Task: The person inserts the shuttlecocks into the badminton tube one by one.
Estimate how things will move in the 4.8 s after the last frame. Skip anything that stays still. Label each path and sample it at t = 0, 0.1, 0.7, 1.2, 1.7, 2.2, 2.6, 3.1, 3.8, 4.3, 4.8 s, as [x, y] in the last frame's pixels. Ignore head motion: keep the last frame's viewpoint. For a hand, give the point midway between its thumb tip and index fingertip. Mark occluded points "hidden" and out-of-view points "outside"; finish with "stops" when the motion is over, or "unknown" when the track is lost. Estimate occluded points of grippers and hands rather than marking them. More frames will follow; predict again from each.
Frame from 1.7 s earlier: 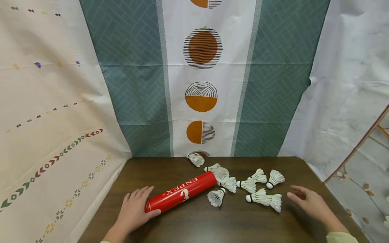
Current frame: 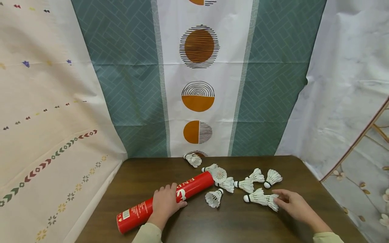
red badminton tube: [167, 201] [166, 202] [158, 204] [165, 204] [168, 206] [169, 205] [168, 207] stops
white feather shuttlecock: [270, 201] [271, 200] [279, 187] [245, 182] [222, 185] hidden hidden hidden hidden hidden hidden
left hand: [179, 197] [178, 198] [168, 200] [175, 200] [178, 203] [179, 203] stops
right hand: [271, 197] [272, 197] [285, 183] [252, 179] [222, 187] [216, 192] [215, 193] [216, 194] [219, 195] [255, 189] [260, 198]

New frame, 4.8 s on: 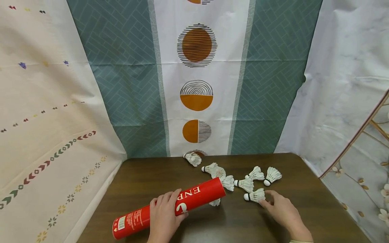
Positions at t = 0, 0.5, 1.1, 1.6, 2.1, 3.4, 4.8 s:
white feather shuttlecock: [255, 196] [251, 194] [250, 193] [240, 187] [232, 189] [230, 190] hidden
right hand: [260, 196] [255, 192] [257, 187] [247, 183] [237, 186] [237, 186] [219, 195]

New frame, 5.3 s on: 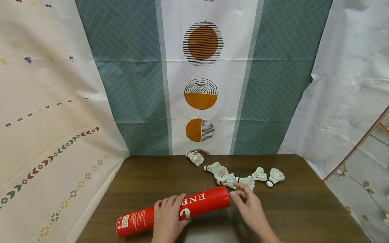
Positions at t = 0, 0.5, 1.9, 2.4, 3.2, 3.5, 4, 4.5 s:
white feather shuttlecock: [221, 173] [221, 173] [221, 173] [221, 173] [221, 171] [223, 167] [228, 178] [223, 185]
right hand: [230, 189] [232, 186] [227, 178] [225, 171] [212, 183] [215, 177] [234, 170] [224, 182]

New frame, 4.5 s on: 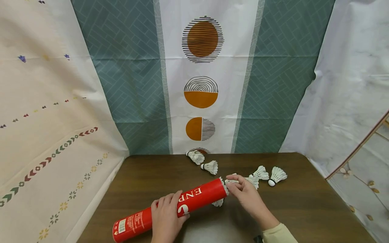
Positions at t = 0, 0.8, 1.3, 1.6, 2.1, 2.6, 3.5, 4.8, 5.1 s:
red badminton tube: [171, 210] [164, 210] [162, 210] [161, 211] [163, 211] [165, 212] [171, 211] [169, 214] [171, 214]
white feather shuttlecock: [218, 202] [218, 202] [216, 198] [220, 196] [226, 191] [231, 196] [226, 187] hidden hidden
left hand: [183, 205] [178, 204] stops
right hand: [225, 182] [224, 180] [214, 203] [217, 198] [230, 197] [235, 187] [226, 187] [280, 170] [282, 171]

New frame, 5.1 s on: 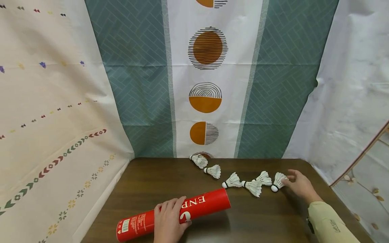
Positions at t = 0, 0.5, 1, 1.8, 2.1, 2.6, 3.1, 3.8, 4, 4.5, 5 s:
red badminton tube: [174, 215] [175, 212] [178, 202] [180, 205] [178, 206] [172, 209] [164, 211] [158, 213] [158, 212] [157, 207] [165, 204]
white feather shuttlecock: [279, 182] [284, 187] [243, 185] hidden hidden hidden hidden hidden hidden hidden hidden
white feather shuttlecock: [201, 162] [201, 162] [201, 162] [201, 162] [201, 162] [201, 162] [201, 162] [199, 161] [199, 161] [216, 166] hidden
left hand: [187, 212] [187, 209] [190, 201] [191, 203] [190, 204] [184, 207] [177, 209] [171, 208] [171, 209] [170, 202] [177, 199]
right hand: [285, 176] [288, 183] [249, 183] [226, 192] [222, 194] [215, 199] [218, 167] [199, 160] [200, 160] [218, 159] [213, 182]

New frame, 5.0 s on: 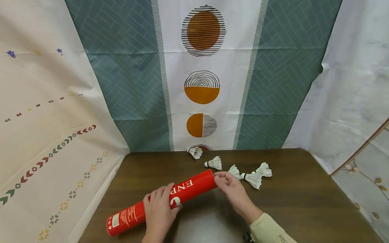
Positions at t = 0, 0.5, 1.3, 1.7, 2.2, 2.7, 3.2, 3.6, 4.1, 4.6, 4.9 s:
red badminton tube: [163, 202] [170, 203] [168, 204] [170, 206] stops
white feather shuttlecock: [214, 163] [214, 163] [214, 163] [214, 163] [212, 165] [212, 167] [225, 167] [234, 178] [226, 186] hidden hidden
left hand: [175, 196] [182, 199] [181, 201] [182, 203] [182, 206] [182, 206] [182, 205] [182, 200] [183, 201] stops
right hand: [212, 178] [218, 180] [211, 184] [223, 174] [215, 164] [215, 164] [232, 163] [241, 175] [225, 184] [221, 188] [219, 188]

